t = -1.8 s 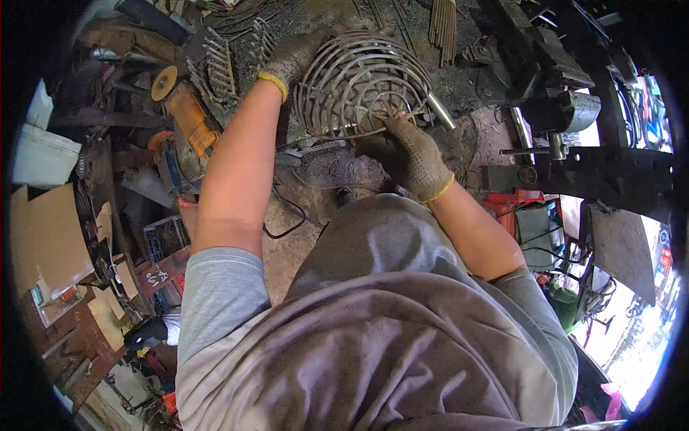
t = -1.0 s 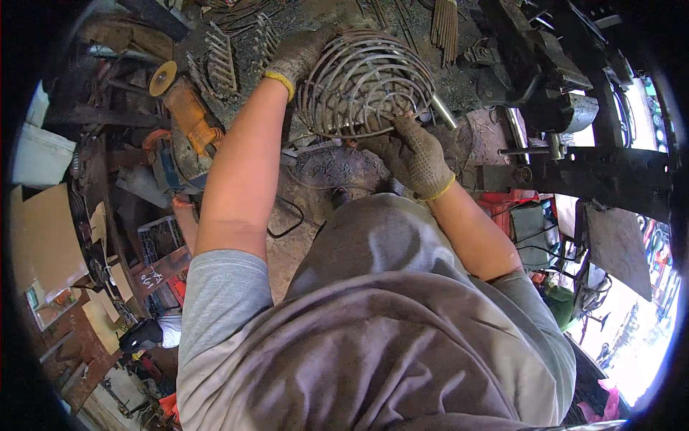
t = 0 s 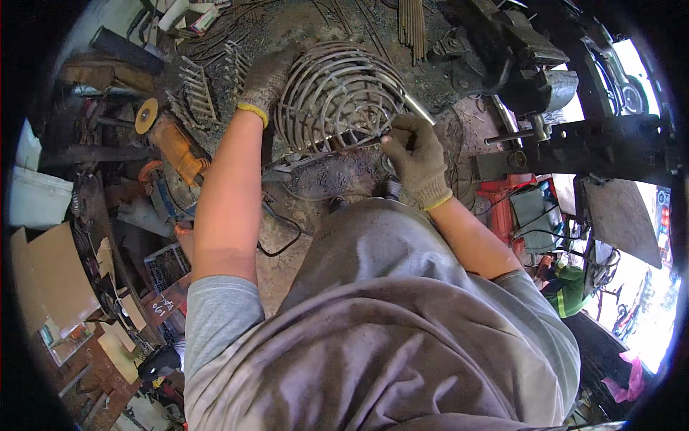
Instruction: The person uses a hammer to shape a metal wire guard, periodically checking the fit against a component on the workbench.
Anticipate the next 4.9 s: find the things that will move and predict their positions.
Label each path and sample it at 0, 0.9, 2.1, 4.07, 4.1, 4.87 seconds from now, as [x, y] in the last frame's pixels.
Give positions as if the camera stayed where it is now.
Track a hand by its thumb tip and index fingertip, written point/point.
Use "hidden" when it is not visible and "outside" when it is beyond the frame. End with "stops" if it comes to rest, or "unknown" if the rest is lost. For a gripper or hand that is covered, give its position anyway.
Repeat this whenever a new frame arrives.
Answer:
right hand: [384, 140]/[397, 124] [389, 126]/[395, 99] [383, 147]/[392, 118] [357, 145]/[338, 144] [360, 143]/[338, 144] [369, 143]/[351, 144]

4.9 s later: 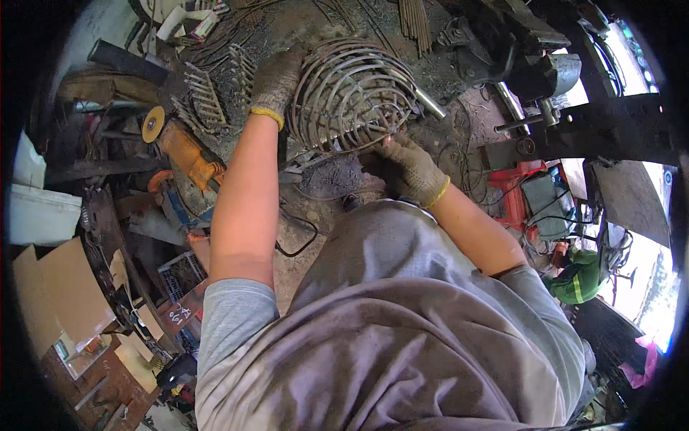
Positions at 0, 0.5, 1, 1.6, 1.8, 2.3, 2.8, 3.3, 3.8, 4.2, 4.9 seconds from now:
right hand: [385, 136]/[366, 139] [413, 119]/[396, 124] [409, 136]/[408, 129] [411, 135]/[395, 139] [407, 136]/[391, 141] [380, 171]/[369, 161] [386, 169]/[387, 128] [387, 158]/[388, 125] [388, 156]/[388, 126] [399, 153]/[401, 130] [387, 172]/[383, 153]

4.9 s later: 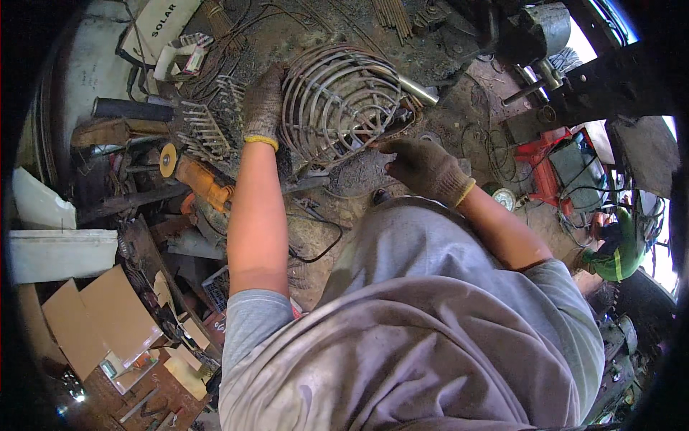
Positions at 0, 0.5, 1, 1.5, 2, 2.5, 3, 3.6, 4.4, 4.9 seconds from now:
right hand: [390, 169]/[384, 150] [443, 180]/[444, 177] [458, 209]/[460, 207] [460, 202]/[461, 199] [460, 201]/[463, 200] [463, 200]/[463, 200] [464, 202]/[464, 202] [464, 199]/[464, 200] [462, 201]/[463, 199] [459, 194]/[460, 191]

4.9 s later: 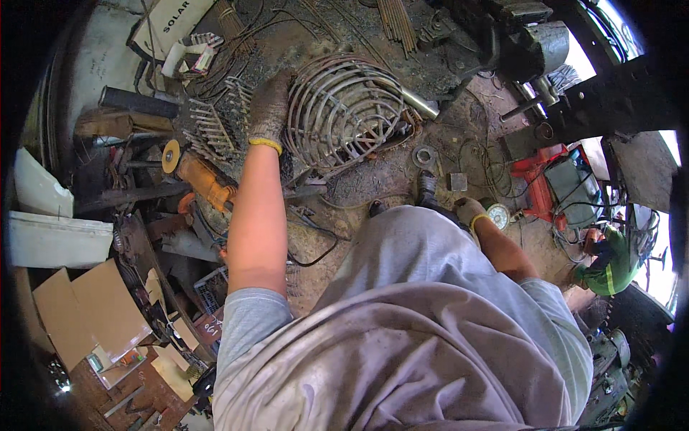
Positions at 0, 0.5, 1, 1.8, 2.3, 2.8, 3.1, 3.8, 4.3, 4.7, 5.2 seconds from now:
domed metal wire guard: [344, 113] [343, 113] [345, 112] [307, 97] [319, 95] [330, 111] [329, 115] [326, 116] [332, 117] [341, 107] [335, 101]
left hand: [287, 72]/[287, 78] [286, 70]/[289, 76] [289, 74]/[291, 80] [235, 96]/[261, 86] [236, 100]/[264, 85] [242, 114]/[273, 99] [248, 118]/[276, 102] [244, 120]/[275, 103] [268, 73]/[295, 75] [278, 69]/[302, 73] [275, 49]/[291, 53]
right hand: [454, 207]/[455, 204] [454, 212]/[455, 207] [456, 207]/[456, 207] [450, 195]/[453, 192] [418, 153]/[413, 144] [402, 142]/[375, 145] [415, 143]/[371, 136] [384, 178]/[358, 154] [391, 199]/[369, 177] [398, 187]/[378, 164] [415, 113]/[386, 111]

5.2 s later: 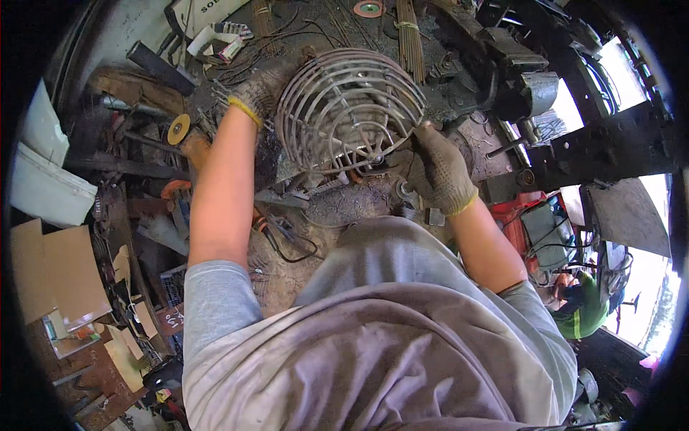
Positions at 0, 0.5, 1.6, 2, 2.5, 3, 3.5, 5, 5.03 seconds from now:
domed metal wire guard: [349, 110] [345, 66] [345, 68] [353, 78] [336, 90] [332, 93] [331, 95] [332, 115] [332, 115]
left hand: [307, 54]/[317, 62] [320, 4]/[317, 13] [302, 12]/[310, 28] [294, 35]/[304, 43] [265, 73]/[286, 75] [254, 88]/[277, 84] [260, 93]/[278, 90] [255, 121]/[277, 111] [256, 122]/[277, 112]
right hand: [417, 130]/[392, 126] [412, 92]/[391, 92] [421, 74]/[403, 74] [426, 64]/[415, 68] [428, 76]/[410, 79] [401, 112]/[410, 104] [398, 117]/[406, 109] stops

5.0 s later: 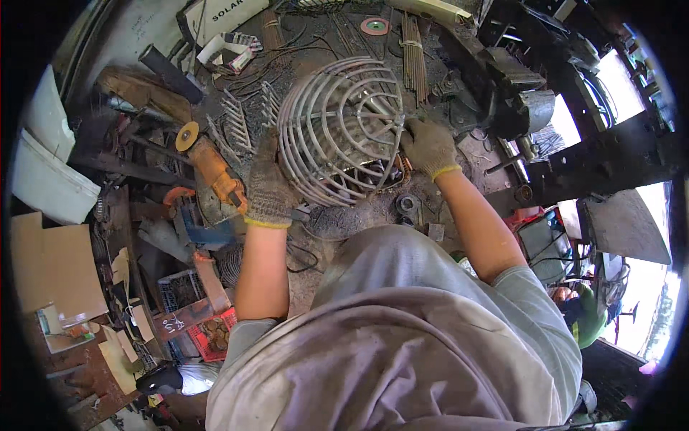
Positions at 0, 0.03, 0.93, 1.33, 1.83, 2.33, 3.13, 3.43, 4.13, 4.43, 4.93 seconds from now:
domed metal wire guard: [340, 130] [340, 130] [339, 136] [338, 136] [338, 135] [332, 132] [328, 134] stops
left hand: [267, 132]/[287, 124] [268, 133]/[288, 124] [268, 139]/[289, 129] [267, 140]/[288, 128] [265, 140]/[288, 129] [257, 143]/[281, 127] [257, 146]/[276, 128] stops

